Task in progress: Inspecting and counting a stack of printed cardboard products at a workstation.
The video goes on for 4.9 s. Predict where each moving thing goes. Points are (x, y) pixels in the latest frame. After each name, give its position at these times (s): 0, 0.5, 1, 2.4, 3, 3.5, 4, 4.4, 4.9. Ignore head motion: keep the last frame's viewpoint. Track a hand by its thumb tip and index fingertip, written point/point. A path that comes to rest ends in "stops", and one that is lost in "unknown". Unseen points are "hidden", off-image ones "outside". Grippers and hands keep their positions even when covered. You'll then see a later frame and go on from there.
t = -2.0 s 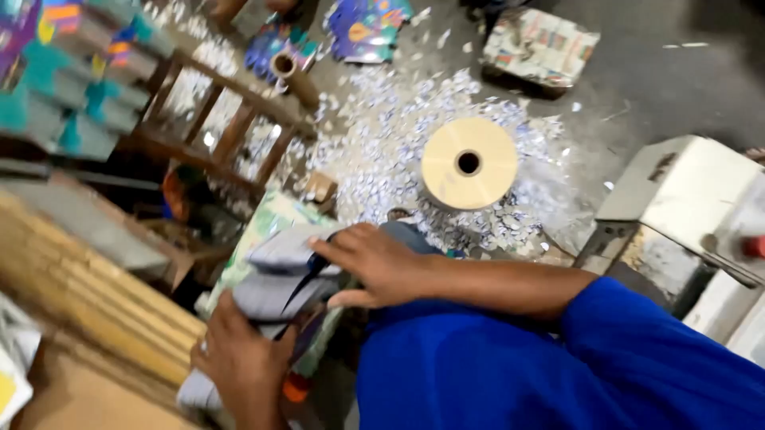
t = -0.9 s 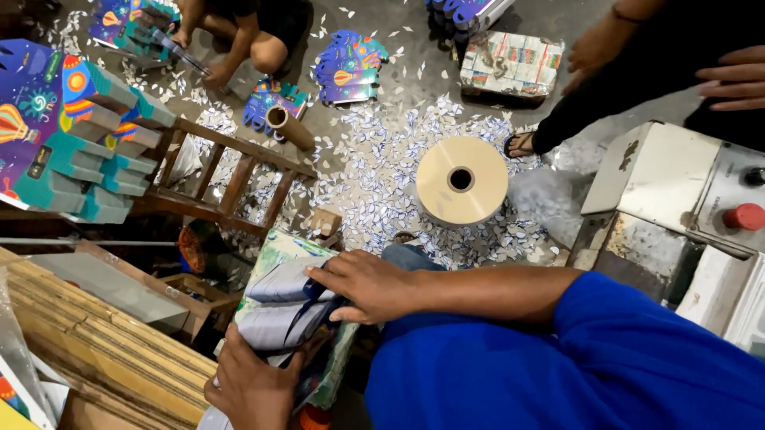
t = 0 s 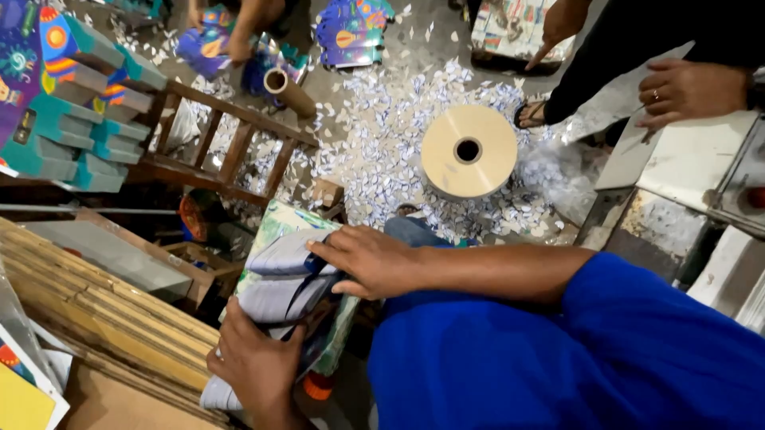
right hand: (339, 293)/(311, 245) (342, 293)/(310, 244) (341, 292)/(311, 243) (340, 286)/(313, 239) (341, 286)/(313, 239) (340, 284)/(314, 238) (339, 287)/(313, 241) (452, 181)/(452, 164) (469, 223)/(476, 218)

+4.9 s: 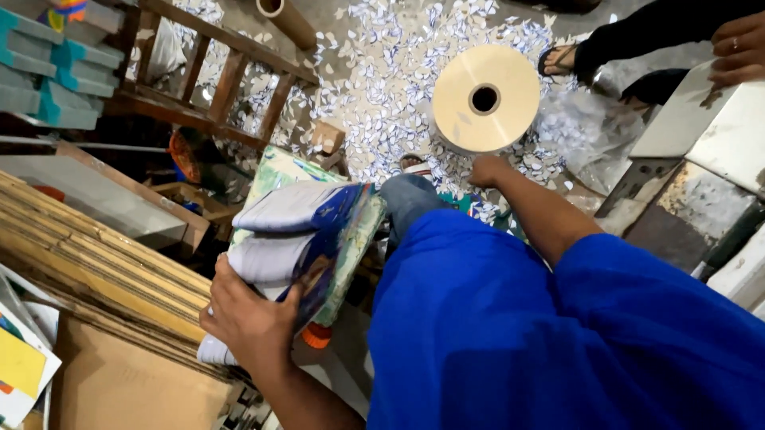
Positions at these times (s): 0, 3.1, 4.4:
stack of blue printed die-cut cardboard sheets: (277, 264) (335, 186) (307, 215)
left hand: (301, 287)/(219, 257) (332, 203)/(299, 160) (342, 226)/(262, 203)
right hand: (472, 181)/(480, 176) (473, 211)/(470, 191) (460, 181)/(447, 161)

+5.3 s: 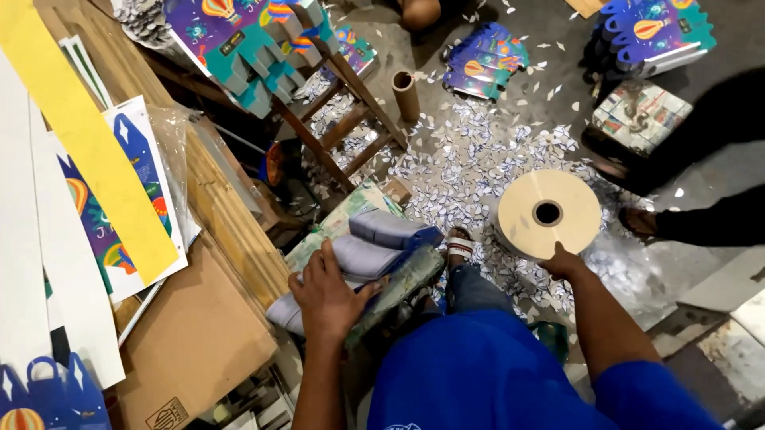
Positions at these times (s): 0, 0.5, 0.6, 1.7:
right hand: (536, 264)/(555, 244) (506, 297)/(520, 301) (505, 283)/(524, 304) (510, 280)/(521, 297)

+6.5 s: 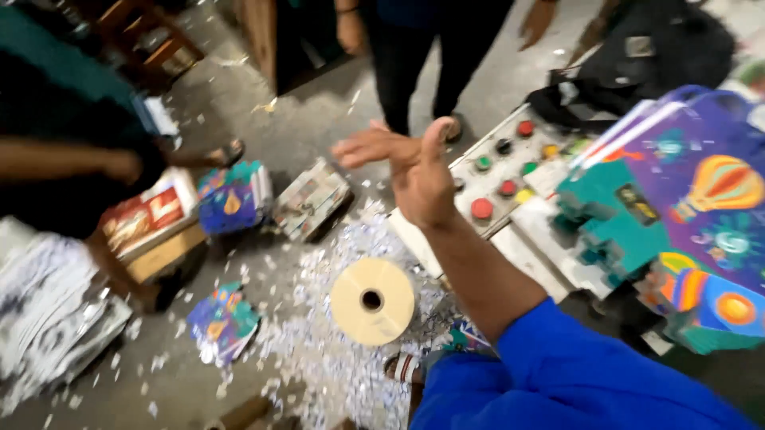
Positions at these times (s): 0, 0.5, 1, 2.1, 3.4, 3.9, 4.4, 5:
right hand: (435, 124)/(356, 152) (321, 284)/(293, 264) (320, 397)/(270, 379) outside outside outside outside outside

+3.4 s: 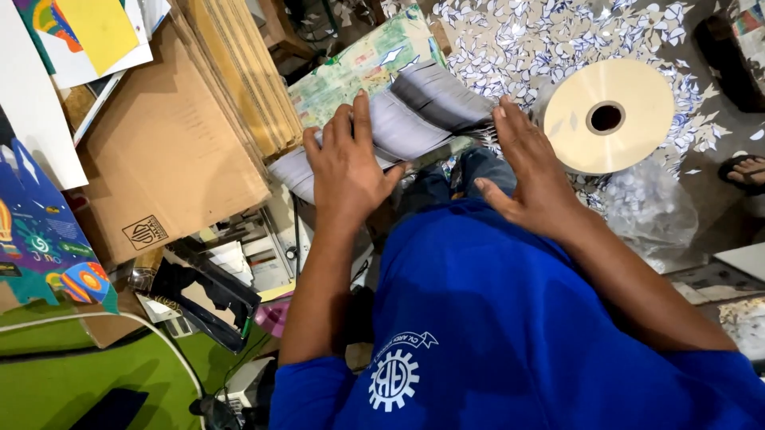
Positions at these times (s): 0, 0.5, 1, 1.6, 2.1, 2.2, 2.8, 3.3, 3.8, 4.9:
stack of blue printed die-cut cardboard sheets: (392, 131) (397, 127) (397, 126) (393, 126) (395, 125) (395, 125) (436, 171) (432, 169) (429, 167) (389, 134)
right hand: (482, 183)/(498, 109) (484, 184)/(502, 108) (486, 183)/(502, 116) (481, 170)/(496, 100) (483, 179)/(503, 109) (483, 180)/(503, 110) (457, 219)/(476, 156) unknown

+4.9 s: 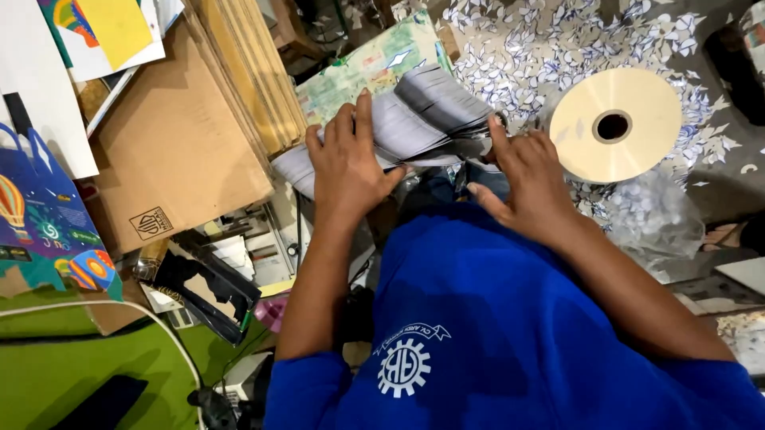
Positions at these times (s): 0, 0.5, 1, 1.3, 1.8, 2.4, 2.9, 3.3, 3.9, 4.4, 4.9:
right hand: (474, 190)/(494, 117) (478, 187)/(495, 116) (478, 169)/(496, 105) (473, 178)/(489, 107) (473, 180)/(489, 111) (467, 173)/(483, 105) (468, 180)/(484, 110) (475, 170)/(488, 115) (467, 179)/(482, 110) (469, 178)/(482, 115) (458, 181)/(476, 105)

